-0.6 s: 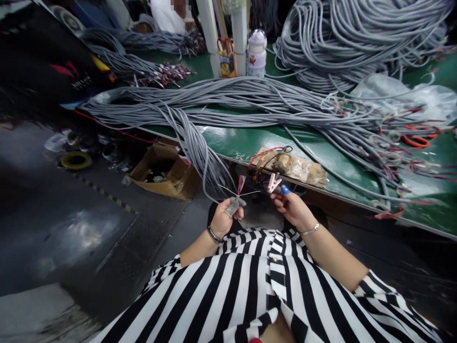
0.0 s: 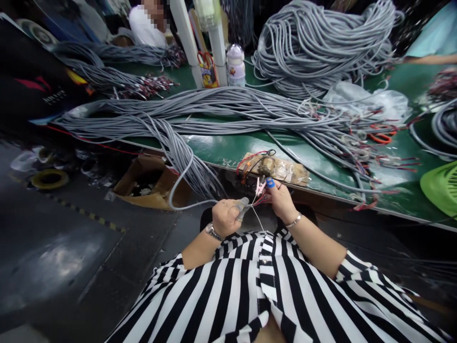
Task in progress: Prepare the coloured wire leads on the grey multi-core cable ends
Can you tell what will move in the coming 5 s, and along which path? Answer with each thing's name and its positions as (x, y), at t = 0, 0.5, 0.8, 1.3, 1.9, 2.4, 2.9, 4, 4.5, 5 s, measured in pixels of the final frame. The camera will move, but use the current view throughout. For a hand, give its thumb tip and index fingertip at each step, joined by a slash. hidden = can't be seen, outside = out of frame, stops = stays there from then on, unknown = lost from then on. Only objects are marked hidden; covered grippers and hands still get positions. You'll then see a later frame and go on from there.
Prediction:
grey multi-core cable: hidden hidden hidden hidden hidden (245, 136) outside (212, 235) (222, 243) (245, 216)
left hand: (243, 210)/(247, 203) (246, 213)/(248, 206) (243, 218)/(245, 212) (233, 213)/(239, 205) (242, 144)/(244, 137) (253, 146)/(244, 135) (233, 47)/(233, 58) (217, 237)/(222, 238) (234, 243)/(235, 235) (254, 216)/(251, 220)
right hand: (267, 179)/(263, 189) (266, 174)/(257, 184) (273, 175)/(260, 188) (272, 187)/(268, 194) unknown

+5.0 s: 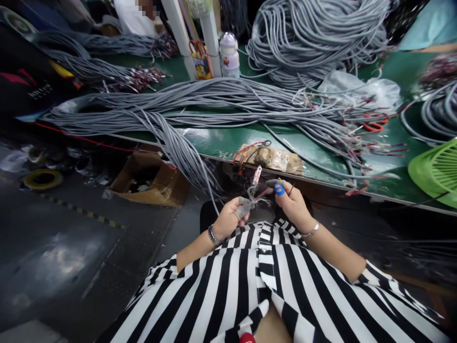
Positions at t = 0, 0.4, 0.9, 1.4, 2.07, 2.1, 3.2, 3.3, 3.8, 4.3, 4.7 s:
grey multi-core cable: (243, 205) (241, 204) (237, 203) (214, 204) (221, 211) (222, 212) (215, 201) (208, 197) (222, 209) (229, 215) (231, 215)
left hand: (251, 205)/(249, 209) (246, 201)/(246, 207) (240, 200)/(238, 202) (219, 202)/(220, 206) (225, 216)/(227, 216) (225, 217)/(227, 217) (221, 197)/(219, 199) (214, 193)/(213, 196) (234, 210)/(233, 206) (238, 219)/(240, 214) (239, 222)/(239, 218)
right hand: (276, 186)/(267, 187) (271, 194)/(259, 193) (248, 213)/(250, 217) (244, 207)/(238, 203) (243, 213)/(231, 213) (244, 213)/(233, 214) (231, 225)/(239, 227) (232, 230)/(243, 232) (255, 199)/(261, 203) (255, 195)/(260, 199) (242, 212)/(249, 214)

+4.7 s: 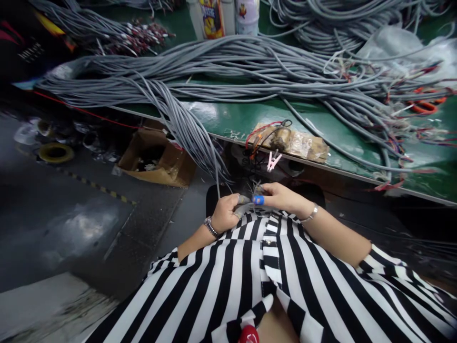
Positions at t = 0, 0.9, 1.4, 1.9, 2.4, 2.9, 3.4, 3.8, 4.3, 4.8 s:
grey multi-core cable: (241, 202) (219, 194) (225, 194) (224, 195) (226, 196) (235, 203) stops
left hand: (249, 210)/(249, 205) (219, 189)/(223, 199) (224, 190)/(228, 195) (224, 188)/(227, 199) (225, 189)/(229, 198) (246, 210)/(246, 205) (240, 207)/(242, 209) (245, 205)/(247, 212) stops
right hand: (255, 200)/(260, 203) (236, 192)/(248, 200) (236, 195)/(245, 201) (235, 195)/(245, 203) (235, 194)/(246, 203) (251, 195)/(257, 202) (246, 192)/(254, 201) (244, 196)/(249, 201) (249, 184)/(257, 194) (251, 195)/(251, 201)

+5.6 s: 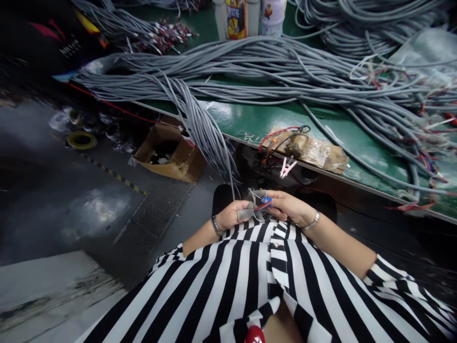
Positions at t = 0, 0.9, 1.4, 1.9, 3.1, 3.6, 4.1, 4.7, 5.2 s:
grey multi-core cable: (246, 209) (246, 208) (247, 209) (237, 209) (243, 197) (237, 193) (247, 201) (247, 200) (243, 194)
left hand: (255, 212)/(251, 218) (254, 212)/(255, 215) (260, 216)/(260, 216) (243, 212)/(245, 217) (253, 197)/(250, 187) (241, 192)/(240, 190) (259, 208)/(256, 202) (257, 205)/(253, 199) (249, 191)/(245, 190)
right hand: (262, 201)/(254, 201) (265, 202)/(259, 204) (255, 195)/(253, 195) (259, 188)/(262, 194) (254, 204)/(260, 207) (269, 191)/(268, 204) (262, 196)/(263, 192) (263, 196)/(264, 188) (263, 196)/(262, 185)

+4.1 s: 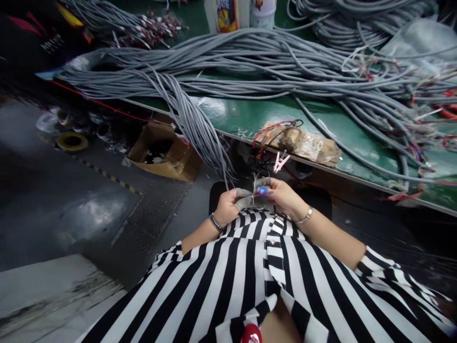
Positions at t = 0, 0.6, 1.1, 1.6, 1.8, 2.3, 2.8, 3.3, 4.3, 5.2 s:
grey multi-core cable: (241, 197) (241, 196) (238, 190) (233, 189) (232, 192) (240, 198) (241, 203) (252, 173) (262, 178) (257, 180)
left hand: (253, 204)/(251, 197) (252, 200)/(248, 195) (243, 186)/(240, 186) (236, 186)/(236, 186) (237, 192)/(238, 191) (245, 202)/(249, 201) (249, 209)/(250, 211) (263, 174)/(262, 174) (270, 179)/(267, 182) (267, 181)/(265, 180)
right hand: (256, 191)/(258, 187) (257, 191)/(258, 184) (257, 192)/(256, 181) (260, 198)/(256, 196) (264, 190)/(260, 185) (255, 202)/(244, 195) (273, 187)/(271, 184) (290, 154)/(282, 169) (294, 152)/(277, 165) (286, 153)/(279, 167)

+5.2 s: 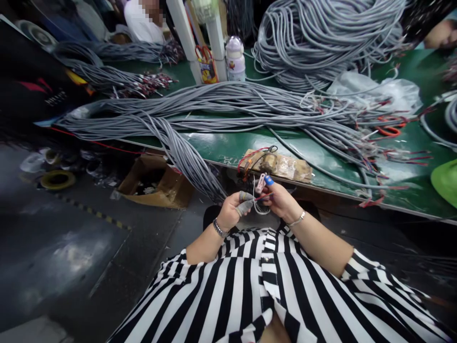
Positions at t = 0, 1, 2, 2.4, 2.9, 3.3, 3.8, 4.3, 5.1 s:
grey multi-core cable: (244, 202) (248, 205) (239, 221) (225, 212) (214, 200) (217, 198) (220, 197) (221, 202) (219, 207)
left hand: (252, 202)/(252, 201) (257, 207)/(256, 206) (247, 225)/(248, 229) (227, 216)/(237, 218) (247, 196)/(249, 191) (250, 197)/(251, 192) (254, 199)/(256, 197) (252, 210)/(255, 205) (242, 221)/(251, 218)
right hand: (265, 176)/(262, 187) (273, 173)/(259, 184) (253, 219)/(251, 221) (274, 210)/(278, 212) (267, 177)/(263, 191) (267, 172)/(264, 185) (266, 173)/(261, 184) (274, 176)/(266, 189) (257, 216)/(262, 221)

